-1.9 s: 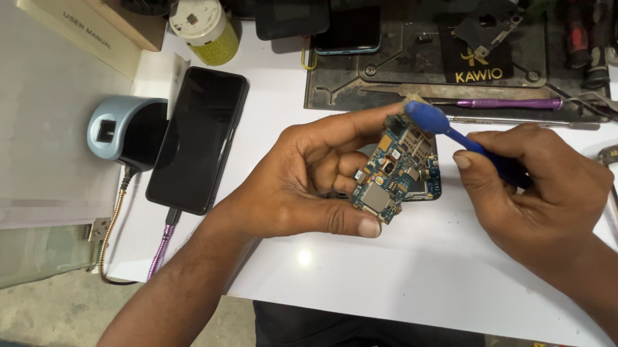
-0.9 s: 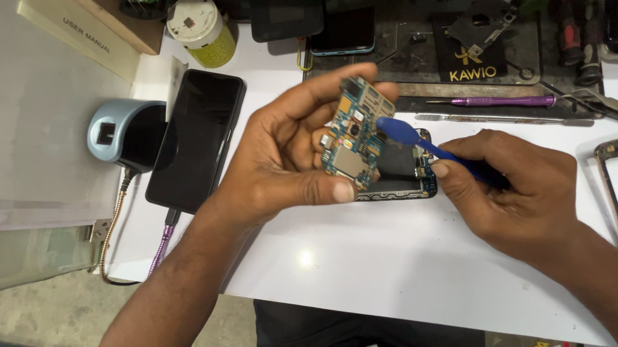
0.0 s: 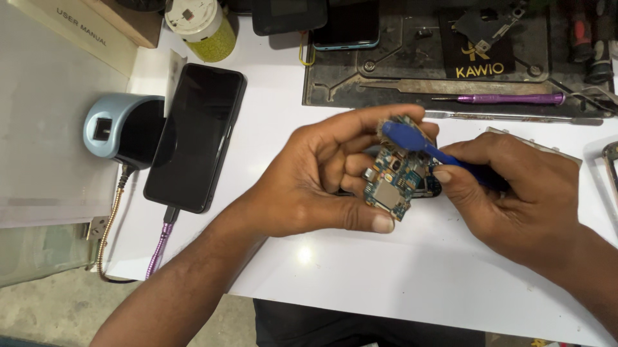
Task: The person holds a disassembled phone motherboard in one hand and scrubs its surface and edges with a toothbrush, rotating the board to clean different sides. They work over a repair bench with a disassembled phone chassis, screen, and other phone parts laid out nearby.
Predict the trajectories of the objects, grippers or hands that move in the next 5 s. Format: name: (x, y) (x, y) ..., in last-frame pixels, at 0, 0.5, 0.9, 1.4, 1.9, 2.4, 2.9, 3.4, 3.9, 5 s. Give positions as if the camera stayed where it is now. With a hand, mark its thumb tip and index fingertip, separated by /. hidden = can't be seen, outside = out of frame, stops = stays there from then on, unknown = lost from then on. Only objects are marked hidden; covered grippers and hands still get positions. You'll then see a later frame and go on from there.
teal phone motherboard: (398, 171) (372, 140) (361, 128) (365, 127) (372, 132) (366, 129) (375, 138) (399, 173) (384, 152) (390, 163)
blue toothbrush: (445, 159) (450, 155) (447, 153) (435, 176) (454, 129) (447, 146) (441, 157) (447, 152) (451, 144) (448, 149)
left hand: (384, 223)/(408, 115) (364, 203)/(380, 74) (355, 194)/(365, 68) (356, 188)/(360, 60) (352, 187)/(373, 66) (353, 186)/(368, 56) (370, 204)/(380, 84) (385, 224)/(406, 124) (365, 210)/(391, 101) (378, 217)/(399, 115)
right hand: (435, 172)/(447, 162) (441, 166)/(455, 155) (441, 166)/(454, 161) (426, 194)/(437, 171) (444, 156)/(451, 146) (439, 171)/(445, 158) (435, 177)/(440, 162) (438, 167)/(445, 153) (441, 159)/(448, 148) (437, 164)/(446, 150)

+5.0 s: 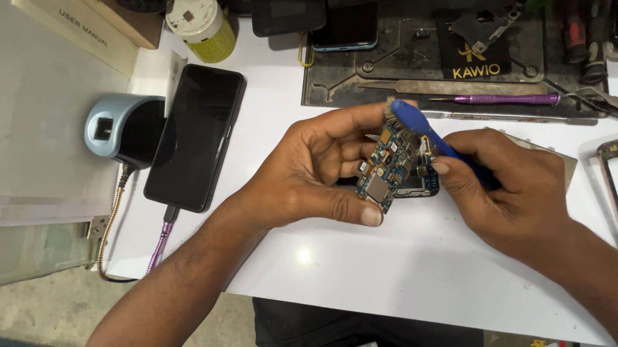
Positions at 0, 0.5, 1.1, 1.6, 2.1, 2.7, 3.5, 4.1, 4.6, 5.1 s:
teal phone motherboard: (388, 163) (386, 154) (355, 125) (374, 137) (395, 165) (360, 130) (354, 129) (388, 163) (386, 155) (356, 122)
left hand: (376, 217)/(397, 115) (378, 210)/(394, 102) (344, 186)/(356, 67) (363, 200)/(377, 86) (381, 215)/(400, 116) (352, 191)/(369, 67) (348, 191)/(359, 69) (375, 214)/(394, 115) (380, 209)/(394, 108) (346, 181)/(358, 64)
right hand: (435, 164)/(443, 150) (431, 171)/(439, 159) (430, 170)/(437, 159) (430, 170)/(439, 159) (436, 161)/(444, 151) (443, 154)/(450, 145) (438, 156)/(446, 152) (437, 159)/(444, 152) (431, 168)/(441, 158) (432, 168)/(440, 161)

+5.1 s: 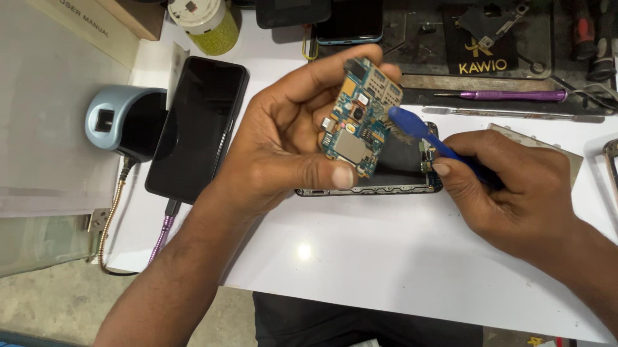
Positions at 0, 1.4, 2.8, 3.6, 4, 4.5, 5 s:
teal phone motherboard: (360, 118) (391, 141) (363, 118) (361, 111) (362, 117) (361, 116) (368, 123)
blue toothbrush: (445, 150) (433, 164) (437, 161) (433, 176) (439, 152) (430, 179) (439, 157)
left hand: (350, 176)/(363, 58) (387, 192)/(394, 91) (359, 177)/(363, 61) (359, 175)/(361, 55) (357, 178)/(366, 55) (357, 178)/(361, 58) (359, 185)/(368, 66)
right hand: (435, 165)/(443, 158) (427, 179)/(433, 164) (429, 174)/(435, 161) (426, 194)/(431, 176) (430, 166)/(440, 155) (424, 193)/(430, 177) (430, 171)/(437, 160)

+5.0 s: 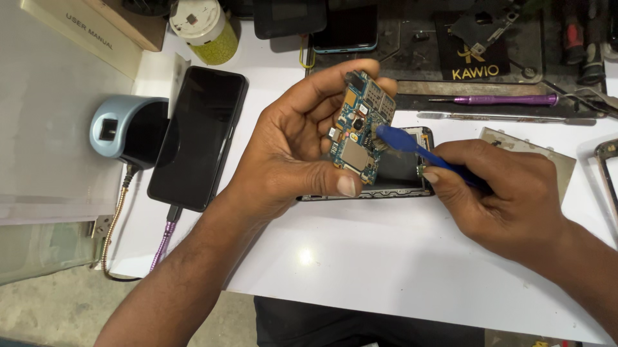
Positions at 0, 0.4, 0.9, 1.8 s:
teal phone motherboard: (363, 128) (371, 134) (399, 164) (400, 157)
blue toothbrush: (436, 160) (434, 154) (471, 118) (484, 119)
left hand: (355, 189)/(363, 73) (369, 197)/(371, 85) (385, 208)/(410, 111) (387, 165)/(387, 155)
right hand: (427, 174)/(434, 163) (428, 169)/(436, 159) (439, 158)/(434, 149) (435, 151)/(439, 152)

